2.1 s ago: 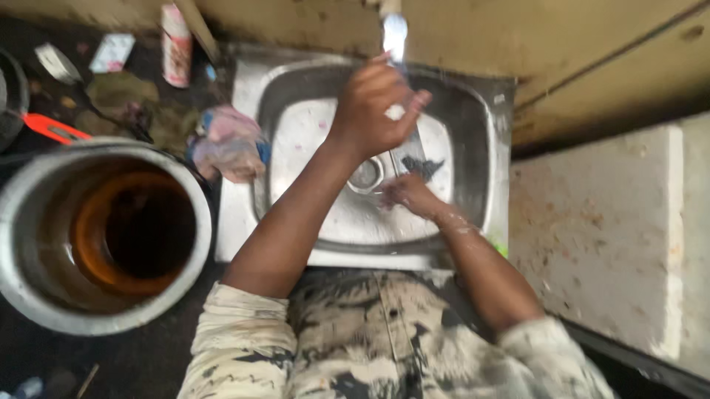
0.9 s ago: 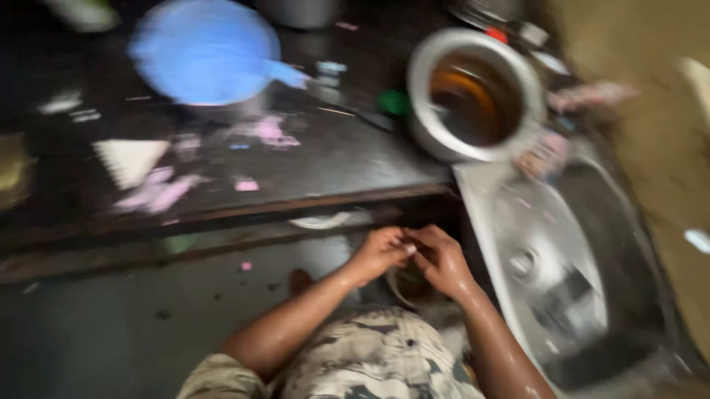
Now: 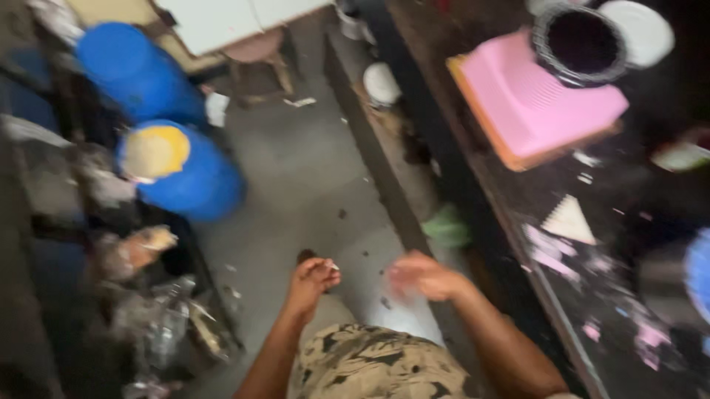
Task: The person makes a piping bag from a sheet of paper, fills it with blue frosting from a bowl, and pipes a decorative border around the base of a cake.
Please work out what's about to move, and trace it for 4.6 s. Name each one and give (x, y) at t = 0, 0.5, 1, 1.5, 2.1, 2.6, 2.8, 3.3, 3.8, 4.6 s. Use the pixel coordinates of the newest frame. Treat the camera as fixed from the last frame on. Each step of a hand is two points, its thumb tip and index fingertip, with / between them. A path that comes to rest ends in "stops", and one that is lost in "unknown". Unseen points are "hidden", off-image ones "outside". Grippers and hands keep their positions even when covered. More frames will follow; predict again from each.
small metal piping nozzle: (335, 267) (285, 212) (227, 226) (202, 189) (171, 50) outside outside outside outside hidden
black cloth: hidden hidden hidden hidden hidden (463, 1) (463, 1) (463, 1) (469, 28) outside
left hand: (328, 262)/(332, 265) (281, 218)/(286, 215) (228, 225)/(233, 229) (200, 190)/(204, 191) (166, 47)/(173, 53) outside outside outside outside outside/(399, 2)
right hand: (410, 282)/(394, 266) (337, 223)/(328, 225) (295, 199)/(291, 203) (234, 173)/(224, 182) outside (294, 11)/(290, 13) outside (352, 11)/(358, 14) (475, 30)/(486, 35) outside

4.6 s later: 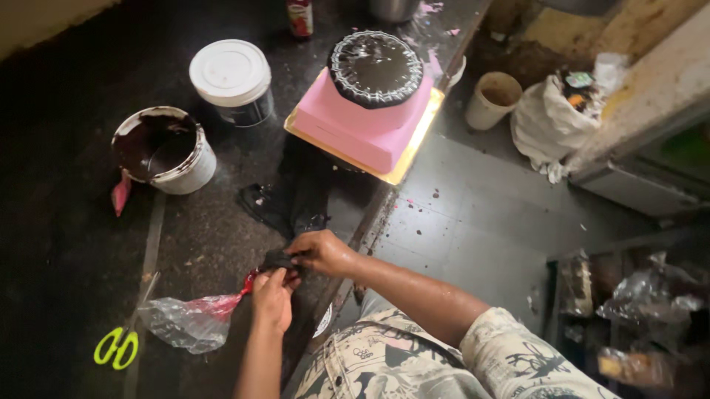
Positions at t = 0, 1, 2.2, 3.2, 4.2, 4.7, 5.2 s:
small metal piping nozzle: hidden hidden (252, 252) (267, 260) hidden hidden hidden
black cloth: (288, 216) (278, 212) (278, 212) (273, 211) (270, 204) (269, 206) (272, 211)
left hand: (282, 269)/(286, 265) (269, 248)/(273, 249) (259, 247)/(259, 254) (270, 262)/(266, 251) (246, 219)/(257, 222) (236, 216)/(246, 239) (251, 236)/(259, 252)
right hand: (295, 261)/(289, 252) (278, 238)/(282, 234) (280, 247)/(276, 227) (289, 232)/(291, 228) (292, 256)/(260, 247) (291, 281)/(258, 273) (290, 288)/(284, 283)

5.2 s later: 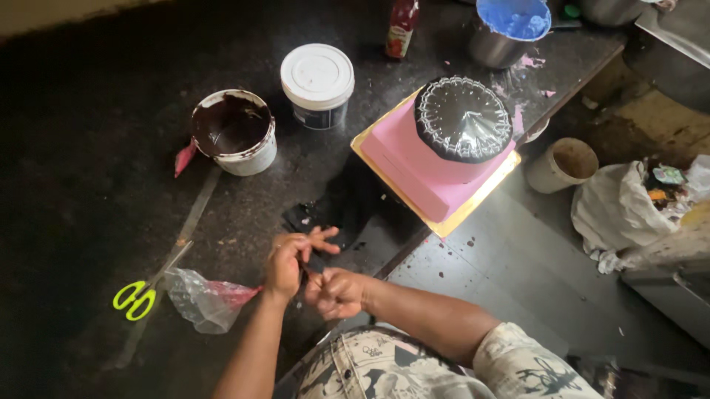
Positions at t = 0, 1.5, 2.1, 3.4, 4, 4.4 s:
black cloth: (325, 222) (314, 220) (313, 217) (310, 227) stops
left hand: (300, 241)/(302, 259) (290, 246)/(301, 237) (291, 256)/(296, 249) (272, 249)/(288, 255) (279, 254)/(294, 261) (286, 254)/(297, 258)
right hand: (314, 298)/(310, 292) (301, 254)/(299, 240) (304, 255)/(295, 244) (305, 257)/(297, 243) (305, 256)/(306, 251) (311, 253)/(307, 241)

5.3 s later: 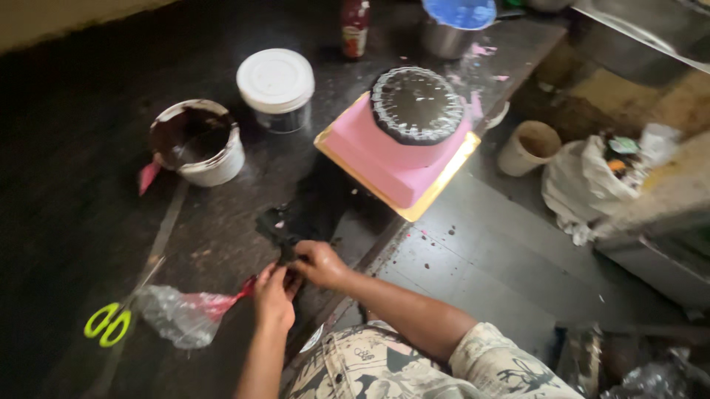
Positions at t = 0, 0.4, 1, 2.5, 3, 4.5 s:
small metal piping nozzle: hidden hidden (302, 245) (200, 253) (276, 243) (276, 243)
black cloth: (295, 229) (296, 227) (300, 224) (283, 209) (328, 224) (552, 236)
left hand: (283, 265)/(283, 261) (284, 260)/(286, 252) (293, 262)/(288, 256) (221, 256)/(217, 243) (311, 236)/(317, 220) (571, 273)/(573, 247)
right hand: (292, 265)/(292, 258) (303, 270)/(304, 262) (319, 254)/(310, 245) (306, 193)/(291, 172) (349, 228)/(331, 193) (541, 239)/(533, 239)

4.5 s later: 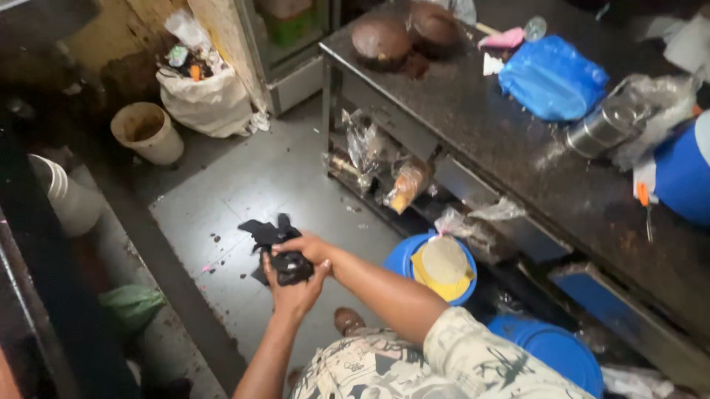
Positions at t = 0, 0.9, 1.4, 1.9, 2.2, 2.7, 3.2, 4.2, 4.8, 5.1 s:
black cloth: (280, 250) (238, 241) (232, 212) (227, 235) (225, 273) (233, 359) outside outside stops
left hand: (323, 264)/(297, 245) (143, 207)/(162, 154) (230, 254)/(199, 206) (218, 263)/(204, 246) (219, 278)/(210, 263) (199, 360)/(211, 337) outside outside outside outside
right hand: (281, 256)/(280, 256) (199, 243)/(229, 162) (228, 163)/(220, 164) (181, 236)/(198, 242) (193, 229)/(194, 251) (267, 353)/(253, 365) outside outside outside outside

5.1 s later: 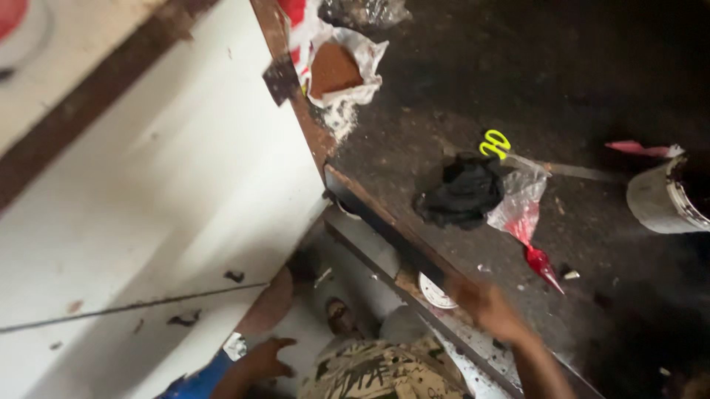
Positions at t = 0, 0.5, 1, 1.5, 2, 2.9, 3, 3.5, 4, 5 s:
white paper sheet: hidden outside (408, 57) (483, 191) (505, 215) (509, 332) (511, 335) (568, 344) (533, 311) (557, 188)
left hand: (278, 381)/(283, 342) (299, 356)/(293, 324) (323, 270)/(300, 239) (412, 201)/(402, 134) (436, 249)/(437, 241) (461, 278)/(471, 265) (483, 286)/(515, 277) (520, 309)/(588, 307) (477, 256)/(521, 254) (595, 217)/(613, 154)
right hand: (457, 296)/(453, 282) outside outside (541, 127)/(536, 123) (520, 255)/(600, 192) (610, 387)/(597, 377) (610, 376)/(588, 373) (569, 354)/(560, 343) (584, 372)/(575, 338) (505, 234)/(496, 206)

